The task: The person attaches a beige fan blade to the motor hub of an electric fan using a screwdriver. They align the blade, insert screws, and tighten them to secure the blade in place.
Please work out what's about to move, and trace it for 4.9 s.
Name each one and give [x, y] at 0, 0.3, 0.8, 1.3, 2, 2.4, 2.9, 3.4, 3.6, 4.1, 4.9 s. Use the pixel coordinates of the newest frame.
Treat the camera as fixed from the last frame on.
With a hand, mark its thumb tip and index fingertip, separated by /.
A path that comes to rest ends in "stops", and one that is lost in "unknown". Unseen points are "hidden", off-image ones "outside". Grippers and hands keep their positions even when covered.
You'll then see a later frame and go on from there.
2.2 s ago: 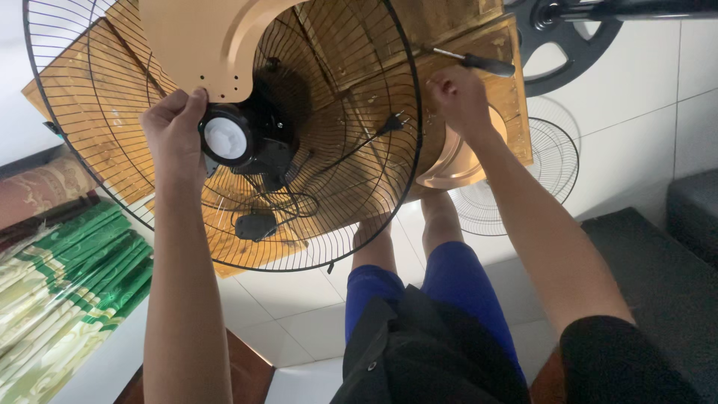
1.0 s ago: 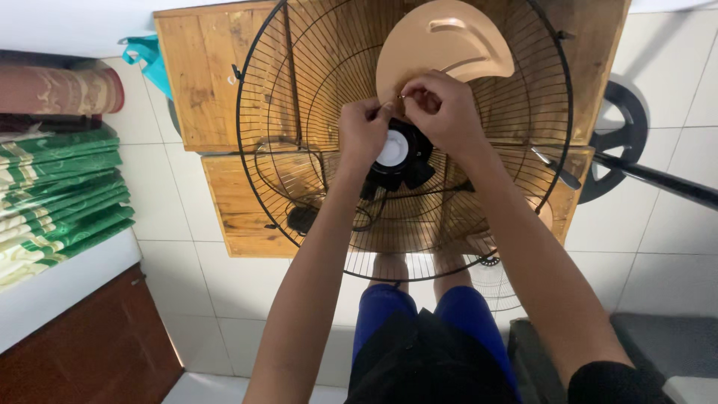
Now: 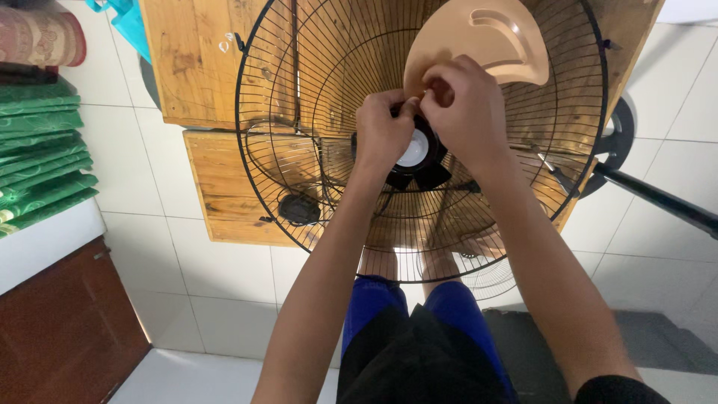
beige fan blade: [473, 40] [472, 40] [470, 37] [467, 37] [461, 32] [455, 20] stops
small silver screw: [424, 92] hidden hidden hidden hidden [432, 76] stops
left hand: [414, 99]/[414, 96] [414, 98]/[408, 103] [414, 96]/[409, 102] [415, 97]/[414, 86] [411, 91]/[413, 81] [405, 84]/[409, 69] [401, 81]/[407, 70] [404, 86]/[410, 81] [404, 78]/[409, 73] [406, 90]/[406, 75] [406, 85]/[411, 77]
right hand: [429, 94]/[431, 86] [427, 96]/[427, 87] [426, 87]/[429, 88] [425, 84]/[430, 80] [419, 82]/[423, 81] [438, 73]/[439, 74] stops

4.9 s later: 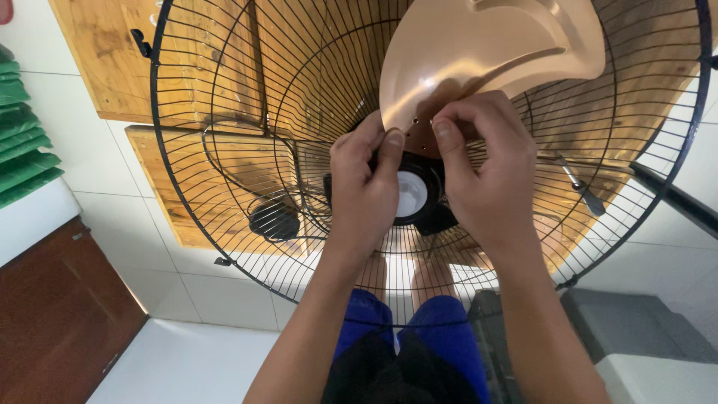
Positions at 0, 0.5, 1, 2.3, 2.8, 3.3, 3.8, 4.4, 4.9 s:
beige fan blade: [482, 47] [495, 52] [535, 116] [509, 94] [498, 85] [488, 78] [485, 77] [482, 70] [488, 62]
small silver screw: [432, 121] [468, 108] [542, 143] [457, 158] [444, 154] [428, 153] [424, 148] stops
left hand: [400, 132]/[408, 120] [414, 136]/[408, 113] [452, 146]/[444, 148] [411, 142]/[409, 134] [400, 135]/[407, 122] [395, 127]/[402, 117] [393, 129]/[395, 119] [419, 149]/[415, 123] [416, 149]/[418, 118]
right hand: [439, 120]/[442, 117] [483, 111]/[477, 111] [562, 164]/[540, 163] [471, 173]/[471, 169] [457, 164]/[462, 159] [440, 161]/[444, 149] [427, 154]/[442, 149] [431, 158]/[444, 152] [431, 163]/[451, 157]

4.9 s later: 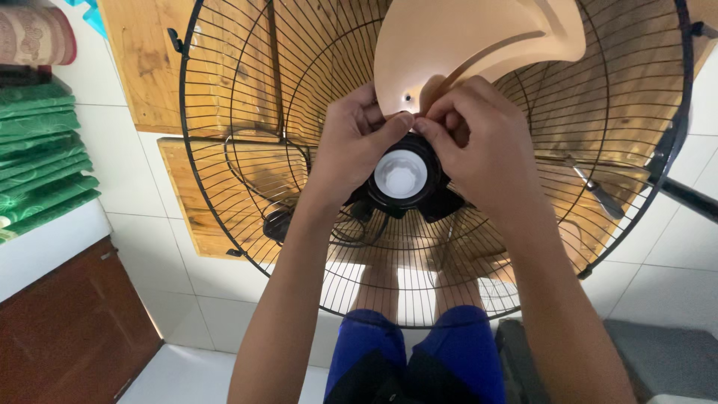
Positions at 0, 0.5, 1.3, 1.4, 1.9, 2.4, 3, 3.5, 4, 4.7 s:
beige fan blade: [466, 34] [463, 34] [463, 44] [463, 44] [459, 50] [450, 52] [459, 40] [456, 45] [455, 52] [436, 50]
black-handled screwdriver: [595, 189] [595, 189] [595, 189] [595, 189] [603, 187] outside [474, 231] [469, 233] [466, 227] [397, 205]
left hand: [407, 118]/[408, 92] [407, 118]/[410, 95] [410, 116]/[413, 93] [409, 118]/[413, 93] [414, 124]/[415, 97] [403, 132]/[403, 98] [404, 130]/[404, 93] [404, 128]/[403, 92] [404, 129]/[401, 92] [396, 127]/[391, 90]
right hand: [418, 124]/[437, 117] [422, 121]/[430, 113] [501, 166]/[509, 158] [667, 223]/[661, 219] [591, 204]/[612, 187] [702, 346]/outside [479, 252]/[484, 225] [475, 252]/[479, 224] [475, 247]/[480, 224] [416, 241]/[436, 213]

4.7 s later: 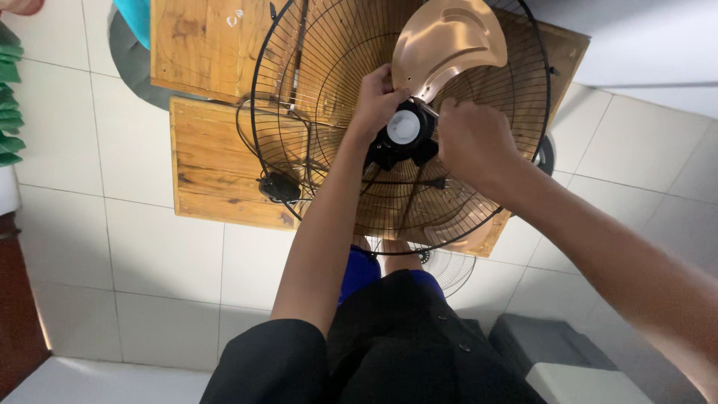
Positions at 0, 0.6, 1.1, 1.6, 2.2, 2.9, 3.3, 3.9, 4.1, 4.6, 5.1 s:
black-handled screwdriver: [435, 113] [429, 108] [429, 108] [425, 111] [432, 111] [424, 111] [434, 105] [425, 104] [434, 105] [422, 103] [434, 108]
right hand: [442, 142]/[456, 122] [454, 135]/[459, 121] [455, 132]/[459, 116] [455, 126]/[455, 112] [463, 134]/[467, 119] [455, 133]/[462, 122] [434, 97]/[446, 102] [436, 118]/[458, 123] [436, 100]/[450, 105] [457, 128]/[463, 131] [438, 101]/[441, 117]

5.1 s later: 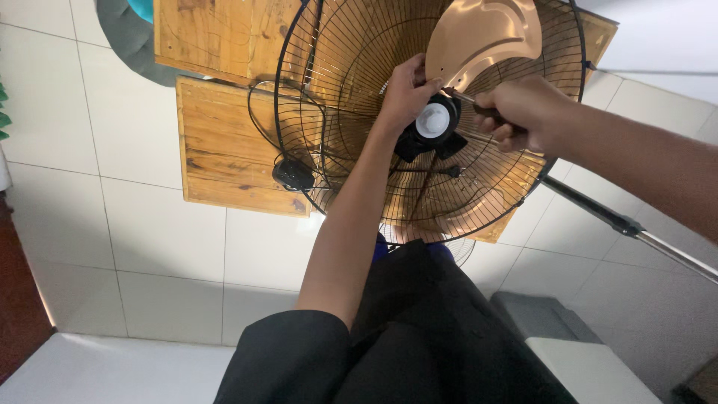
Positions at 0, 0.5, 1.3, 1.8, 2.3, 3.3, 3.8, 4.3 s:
beige fan blade: [479, 34] [478, 34] [481, 31] [478, 36] [482, 34] [477, 35] [472, 35] [447, 37]
black-handled screwdriver: [478, 104] [467, 102] [469, 89] [459, 96] [464, 100] [457, 102] [543, 136] [549, 251]
left hand: [441, 81]/[441, 58] [440, 80]/[440, 60] [442, 79]/[442, 58] [441, 80]/[443, 61] [441, 80]/[442, 56] [439, 78]/[440, 59] [440, 79]/[437, 57] [425, 73]/[428, 47]
right hand: [479, 95]/[479, 111] [494, 121]/[503, 118] [483, 98]/[495, 94] [495, 113]/[505, 111] [496, 125]/[498, 130] [480, 125]/[482, 109] [544, 155]/[555, 159] [545, 252]/[536, 254]

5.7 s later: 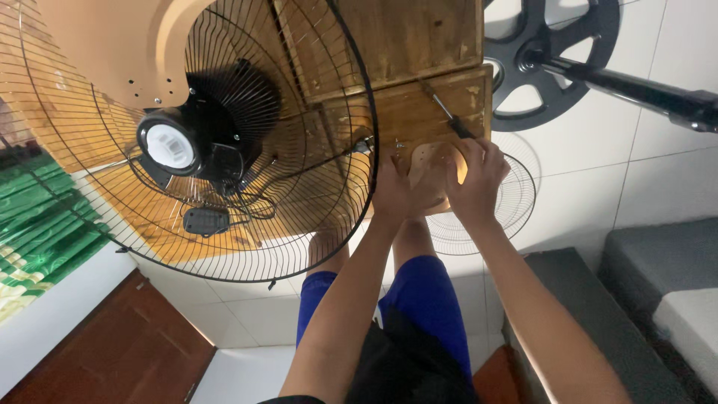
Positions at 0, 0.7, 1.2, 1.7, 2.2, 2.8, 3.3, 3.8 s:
beige fan blade: [129, 34] [129, 34] [129, 34] [129, 34] [129, 34] outside outside outside
small silver screw: hidden hidden hidden hidden [162, 124] [141, 96] [146, 78] [143, 70]
left hand: [419, 166]/[403, 154] [391, 187]/[388, 180] [389, 181]/[382, 173] [355, 290]/[356, 276] [114, 124]/[56, 103] [132, 72]/[155, 62] [118, 77]/[139, 77] [117, 73]/[138, 72]
right hand: [446, 162]/[461, 142] [431, 181]/[436, 168] [394, 168]/[397, 158] [419, 155]/[424, 153] [159, 128]/[168, 117] [143, 101]/[144, 89] [150, 82]/[150, 73] [146, 74]/[147, 67]

